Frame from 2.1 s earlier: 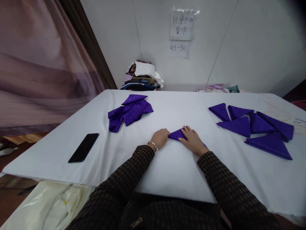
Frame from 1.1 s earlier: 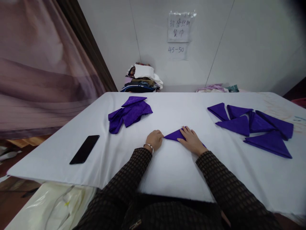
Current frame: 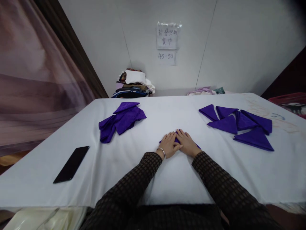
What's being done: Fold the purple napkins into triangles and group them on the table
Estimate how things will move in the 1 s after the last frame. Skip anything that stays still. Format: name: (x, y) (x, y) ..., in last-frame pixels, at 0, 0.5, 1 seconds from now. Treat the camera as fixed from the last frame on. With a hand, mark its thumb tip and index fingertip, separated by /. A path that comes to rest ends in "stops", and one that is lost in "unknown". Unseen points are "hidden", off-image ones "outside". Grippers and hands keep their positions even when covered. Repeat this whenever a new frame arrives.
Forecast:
right hand: (174, 143)/(174, 133) (177, 146)/(177, 134) (189, 155)/(187, 142)

